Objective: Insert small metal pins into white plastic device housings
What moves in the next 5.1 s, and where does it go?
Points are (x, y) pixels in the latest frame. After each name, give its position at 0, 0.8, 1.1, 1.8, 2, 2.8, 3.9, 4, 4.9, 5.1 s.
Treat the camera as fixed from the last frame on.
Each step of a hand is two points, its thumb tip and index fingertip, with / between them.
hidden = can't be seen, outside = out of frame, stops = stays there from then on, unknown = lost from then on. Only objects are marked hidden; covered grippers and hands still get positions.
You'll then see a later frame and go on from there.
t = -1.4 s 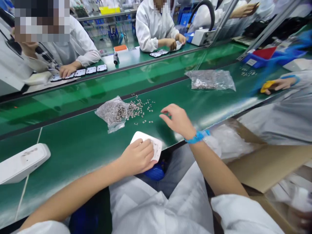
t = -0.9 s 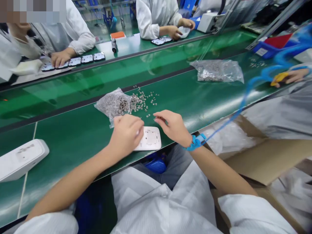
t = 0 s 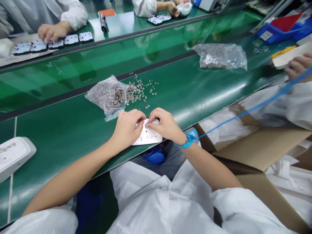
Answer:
white plastic device housing: (147, 133) (146, 133) (145, 133) (146, 133) (146, 131) (148, 131) (150, 135) (153, 132) (145, 132) (146, 131)
left hand: (142, 121)/(145, 122) (144, 123)/(145, 121) (143, 123)/(145, 120) (143, 124)/(145, 121) (141, 121)/(145, 120) (145, 122)/(145, 122) (147, 117)/(146, 120) (149, 120)/(148, 121) (142, 116)/(144, 118) (143, 117)/(145, 118)
right hand: (146, 125)/(150, 124) (153, 129)/(147, 128) (153, 129)/(147, 128) (155, 130)/(148, 129) (156, 115)/(151, 114) (144, 107)/(143, 111) unknown

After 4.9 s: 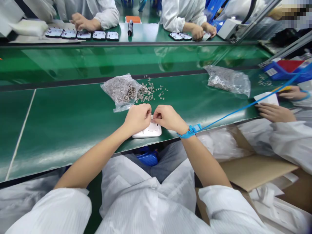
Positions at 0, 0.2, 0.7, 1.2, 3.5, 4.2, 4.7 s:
left hand: (148, 114)/(149, 116) (148, 115)/(150, 116) (149, 118)/(149, 117) (150, 118)/(150, 118) (67, 108)/(67, 107) (125, 138)/(127, 132) (83, 131)/(89, 130)
right hand: (154, 120)/(155, 121) (153, 121)/(156, 118) (158, 125)/(153, 122) (158, 125)/(151, 123) (196, 102)/(192, 101) (122, 132)/(131, 129) (106, 131)/(105, 130)

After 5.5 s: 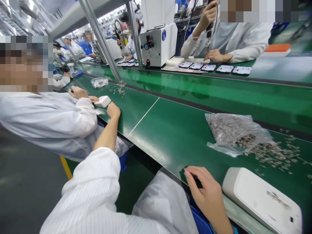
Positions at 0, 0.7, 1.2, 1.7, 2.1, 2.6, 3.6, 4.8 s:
white plastic device housing: (262, 200) (262, 200) (262, 200) (262, 200) (270, 194) (212, 175) outside outside
left hand: (121, 103)/(117, 103) (159, 103)/(157, 102) unknown
right hand: (187, 173)/(185, 174) (187, 176)/(185, 177) outside outside outside outside unknown

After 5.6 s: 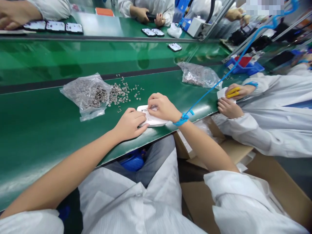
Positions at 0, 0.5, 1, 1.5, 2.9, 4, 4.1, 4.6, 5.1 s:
white plastic device housing: (151, 117) (151, 117) (148, 118) (147, 117) (153, 117) (10, 165) outside outside hidden
white plastic device housing: (223, 94) (223, 94) (223, 94) (223, 94) (223, 94) (223, 94) (194, 101) (174, 111) (137, 127)
left hand: (148, 124)/(145, 125) (150, 126)/(145, 124) (149, 127)/(146, 123) (148, 125)/(145, 123) (145, 122)/(144, 124) (34, 175)/(20, 167) (7, 175)/outside (116, 135)/(118, 127) (122, 130)/(131, 126)
right hand: (149, 109)/(150, 111) (150, 109)/(149, 111) (148, 111)/(147, 115) (149, 110)/(148, 107) (167, 99)/(166, 101) (173, 108)/(175, 106) (179, 110)/(189, 103) (161, 123)/(164, 122) (142, 100)/(142, 98)

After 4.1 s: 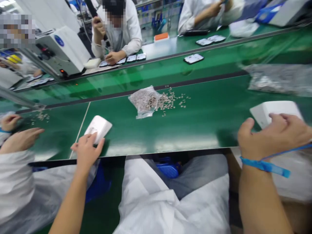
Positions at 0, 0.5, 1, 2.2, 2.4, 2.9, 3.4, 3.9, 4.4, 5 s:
white plastic device housing: (97, 130) (74, 129) hidden hidden hidden hidden hidden hidden hidden hidden
white plastic device housing: (277, 114) (232, 124) (173, 125) (173, 125) (171, 125) (164, 124) (173, 122) (181, 121) (178, 121) (178, 120)
left hand: (103, 138)/(98, 134) (160, 133)/(163, 126) (166, 130)/(174, 128) (179, 151)/(182, 143) (184, 151)/(184, 143) (182, 149)/(185, 142) (183, 152)/(185, 139) (181, 151)/(184, 140) (179, 149)/(181, 140) (177, 147)/(183, 140)
right hand: (240, 123)/(261, 115) (208, 133)/(214, 133) (189, 107)/(189, 105) (188, 126)/(181, 126) (186, 128)/(182, 130) (179, 128)/(183, 127) (186, 134)/(179, 129) stops

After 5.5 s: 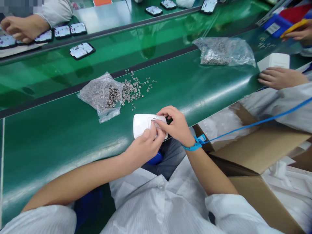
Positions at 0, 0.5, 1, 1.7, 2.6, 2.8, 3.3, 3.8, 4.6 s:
white plastic device housing: (149, 126) (149, 126) (142, 127) stops
left hand: (157, 142)/(164, 131) (159, 143)/(165, 131) (158, 140)/(153, 130) (158, 140)/(153, 129) (159, 140)/(155, 130) (159, 140)/(154, 130) stops
right hand: (158, 120)/(157, 117) (157, 120)/(156, 117) (148, 87)/(148, 85) (155, 116)/(153, 115) (151, 119)/(152, 121) (150, 119)/(152, 120) (158, 126)/(151, 123) (158, 126)/(150, 123) (156, 123)/(154, 118)

